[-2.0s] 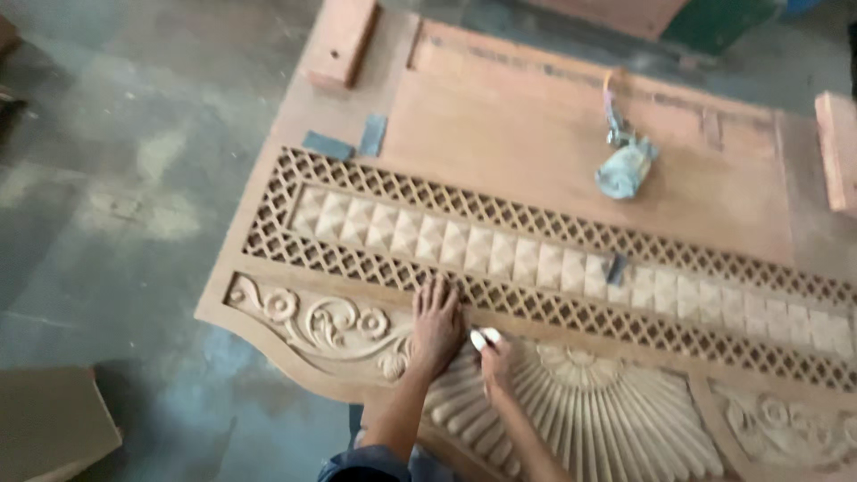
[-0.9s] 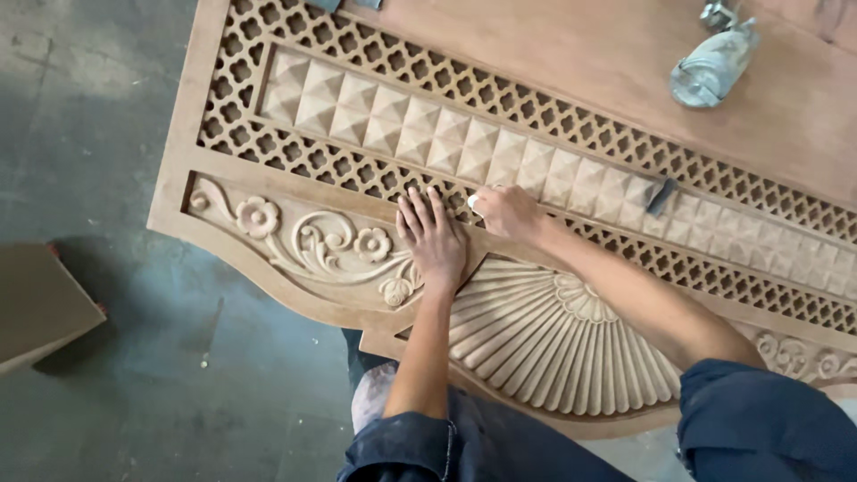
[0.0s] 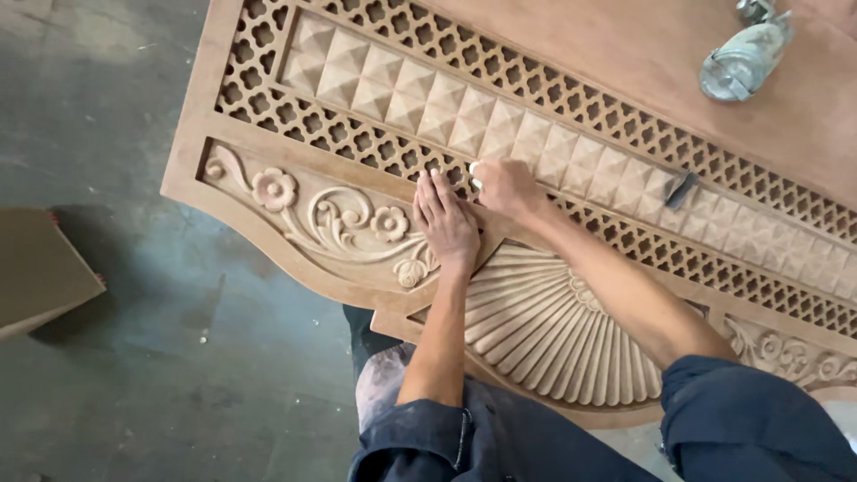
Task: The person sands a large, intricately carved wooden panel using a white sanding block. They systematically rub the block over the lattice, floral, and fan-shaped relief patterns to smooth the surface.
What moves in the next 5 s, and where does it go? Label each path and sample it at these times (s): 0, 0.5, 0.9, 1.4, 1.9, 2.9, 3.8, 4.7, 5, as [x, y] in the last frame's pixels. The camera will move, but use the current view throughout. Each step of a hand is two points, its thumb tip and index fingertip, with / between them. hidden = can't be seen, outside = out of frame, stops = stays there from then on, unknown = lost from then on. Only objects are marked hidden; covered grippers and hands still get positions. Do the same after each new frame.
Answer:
small white and grey sanding block: [475, 173] [455, 168] [457, 161] [423, 150] [414, 150] [372, 123] [356, 108] [272, 84] [345, 146]
left hand: [459, 198]/[432, 171] [460, 196]/[431, 170] [438, 198]/[416, 172] [343, 155]/[315, 129] [336, 149]/[308, 122] [334, 146]/[305, 120] [335, 147]/[306, 119] [340, 148]/[312, 122] [350, 154]/[317, 123]
right hand: [480, 184]/[481, 186] [460, 167]/[460, 170] [460, 170]/[459, 174] [431, 156]/[434, 157] [420, 166]/[423, 174] [369, 126]/[378, 129] [346, 113]/[356, 114] [262, 98]/[271, 97] [348, 148]/[341, 137]

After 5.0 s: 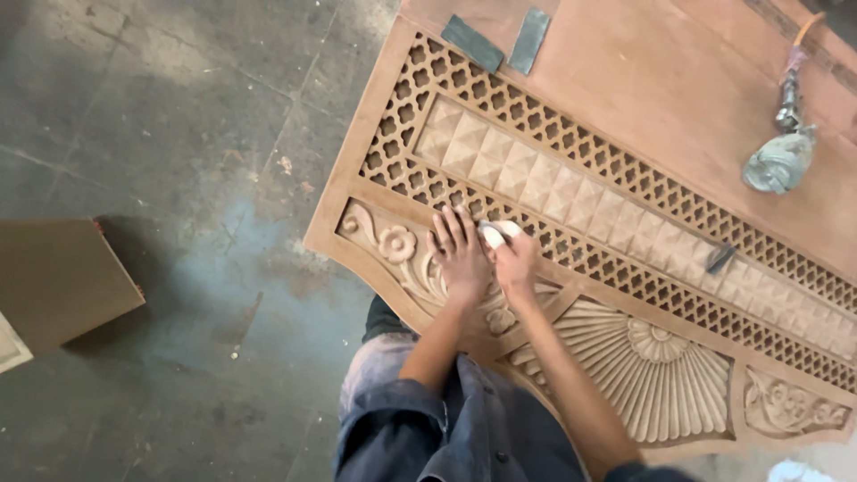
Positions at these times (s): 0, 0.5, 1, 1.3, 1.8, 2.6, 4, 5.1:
small white and grey sanding block: [489, 232] [501, 286] [454, 286] [453, 259] [416, 191] [399, 193] [402, 186] [392, 170]
left hand: [484, 234]/[460, 206] [488, 263]/[485, 251] [424, 269]/[423, 263] [359, 222]/[356, 218] [314, 178]/[315, 178] [381, 185]/[379, 173] [357, 140]/[362, 145] [367, 126]/[368, 131]
right hand: [492, 234]/[485, 224] [501, 287]/[497, 283] [455, 288]/[451, 281] [454, 265]/[452, 259] [418, 194]/[417, 187] [403, 198]/[395, 192] [402, 187]/[406, 191] [383, 182]/[391, 182]

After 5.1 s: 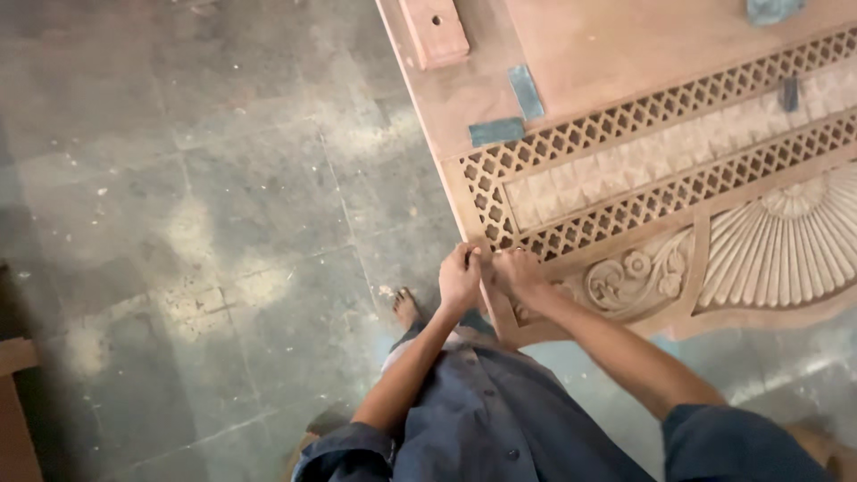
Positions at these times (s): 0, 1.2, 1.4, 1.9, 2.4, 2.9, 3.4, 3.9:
small white and grey sanding block: [498, 254] [493, 251] [493, 256] [534, 252] [500, 253] [505, 264] [500, 270] [491, 264]
left hand: [476, 250]/[474, 251] [473, 248]/[470, 248] [471, 246]/[469, 247] [462, 253]/[463, 255] [454, 256]/[453, 257] [442, 260]/[440, 261] [450, 266]/[448, 267] [488, 234]/[485, 231]
right hand: [500, 268]/[505, 262] [496, 264]/[500, 266] [497, 264]/[499, 261] [533, 260]/[531, 267] [512, 258]/[512, 260] [506, 264]/[512, 263] [508, 266]/[504, 270] [492, 269]/[493, 269]

